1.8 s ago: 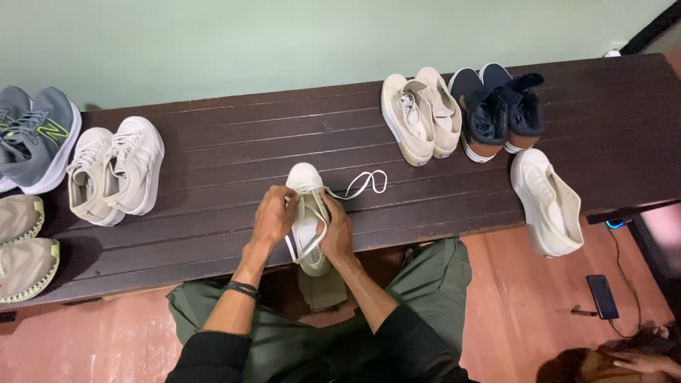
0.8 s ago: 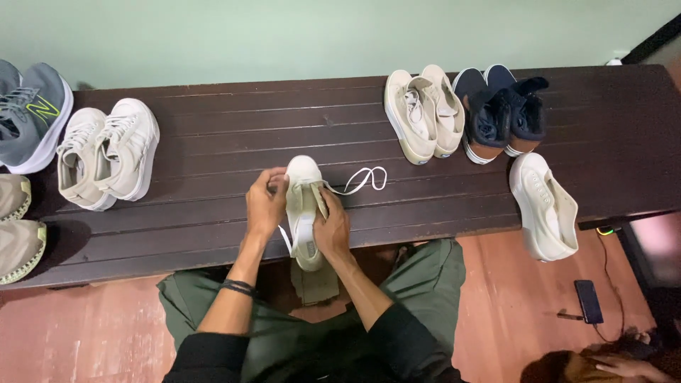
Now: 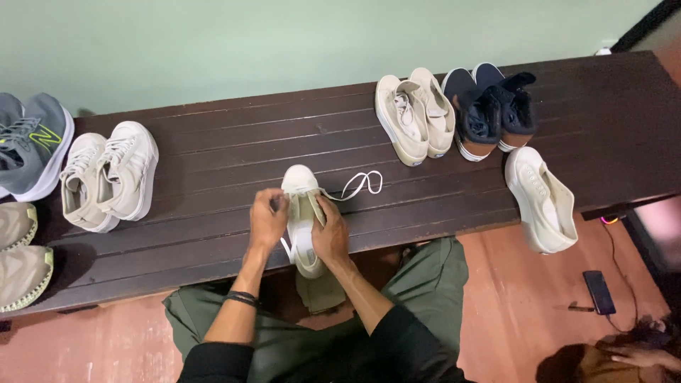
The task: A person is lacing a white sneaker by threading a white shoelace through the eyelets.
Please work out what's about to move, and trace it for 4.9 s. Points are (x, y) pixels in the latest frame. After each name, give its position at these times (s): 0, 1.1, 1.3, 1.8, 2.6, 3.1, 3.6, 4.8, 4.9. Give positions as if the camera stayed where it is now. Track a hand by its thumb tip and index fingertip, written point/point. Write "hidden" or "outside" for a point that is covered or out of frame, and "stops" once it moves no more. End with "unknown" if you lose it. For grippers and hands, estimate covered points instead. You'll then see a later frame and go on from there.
left hand: (285, 198)/(285, 193) (271, 199)/(266, 195) (295, 205)/(290, 202) (243, 185)/(243, 183) (244, 185)/(242, 184) (313, 218)/(274, 199) (294, 219)/(285, 206) (292, 229)/(281, 210) (293, 227)/(282, 210)
right hand: (316, 214)/(315, 194) (318, 216)/(318, 193) (317, 216)/(317, 194) (319, 216)/(319, 193) (318, 215)/(317, 191) (315, 220)/(316, 191) (309, 210)/(312, 189) (303, 196)/(307, 177) (304, 199)/(305, 184)

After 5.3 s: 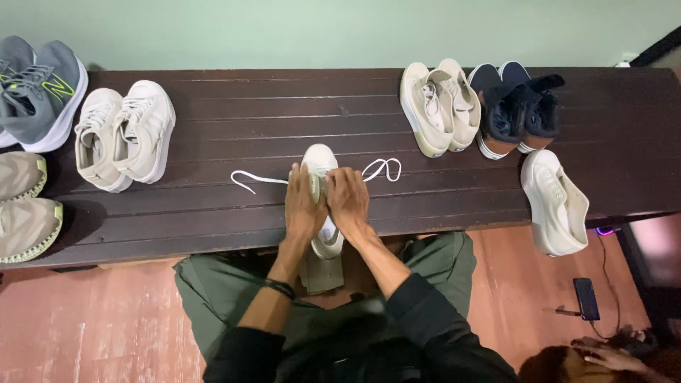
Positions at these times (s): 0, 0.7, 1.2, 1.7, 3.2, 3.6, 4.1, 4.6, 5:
white shoelace: (320, 174) (325, 186) (327, 212) (330, 181) (322, 174) stops
left hand: (322, 194)/(305, 165) (326, 196)/(322, 200) (324, 219)/(328, 221) (268, 211)/(281, 213) (334, 197)/(309, 173) (310, 199)/(303, 176) (313, 193)/(305, 173) (311, 197)/(305, 178) (313, 199)/(307, 178)
right hand: (329, 180)/(330, 180) (336, 194)/(335, 194) (328, 235)/(326, 237) (381, 187)/(375, 191) (334, 190)/(336, 175) (340, 190)/(336, 176) (335, 189)/(336, 175) (327, 173)/(317, 164) (328, 175)/(319, 166)

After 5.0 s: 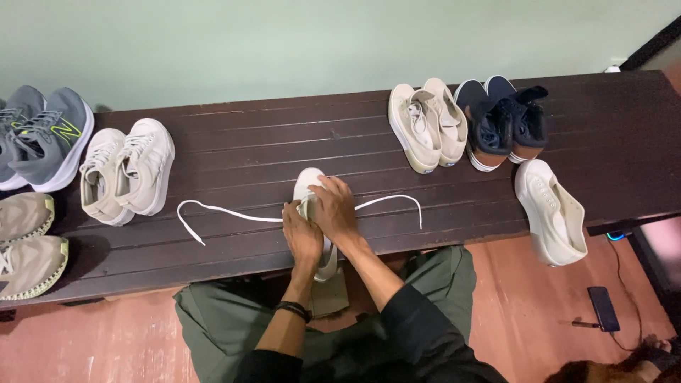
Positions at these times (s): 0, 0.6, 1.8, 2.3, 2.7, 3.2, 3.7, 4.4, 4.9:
white shoelace: (308, 198) (308, 198) (308, 198) (305, 197) (299, 204) (314, 204) (313, 216) (311, 238) (311, 238)
right hand: (319, 196)/(309, 188) (328, 209)/(326, 193) (327, 208)/(325, 192) (314, 199)/(308, 190) (308, 206)/(300, 206) (342, 200)/(340, 204) (320, 220)/(322, 224) (310, 196)/(302, 193) (311, 195)/(303, 196)

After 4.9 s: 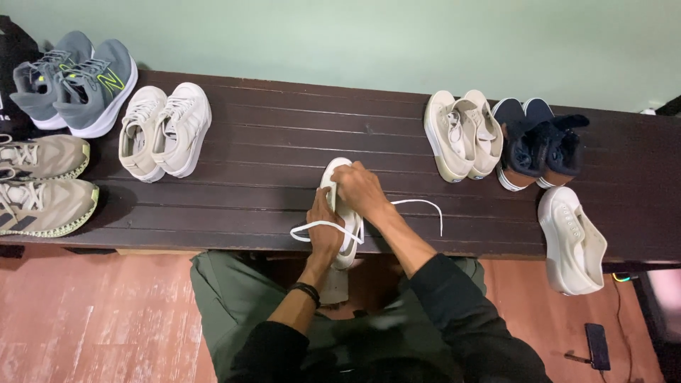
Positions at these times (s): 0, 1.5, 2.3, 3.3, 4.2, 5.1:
white shoelace: (336, 226) (334, 223) (329, 205) (327, 184) (335, 197) (339, 182)

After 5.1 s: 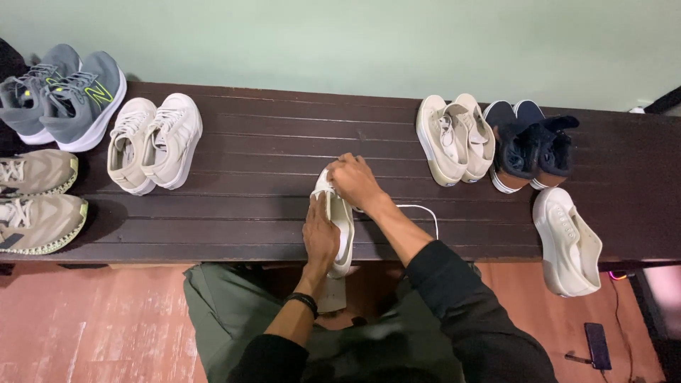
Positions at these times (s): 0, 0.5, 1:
right hand: (334, 181)/(332, 181) (359, 139)/(359, 138) (336, 161)/(332, 160)

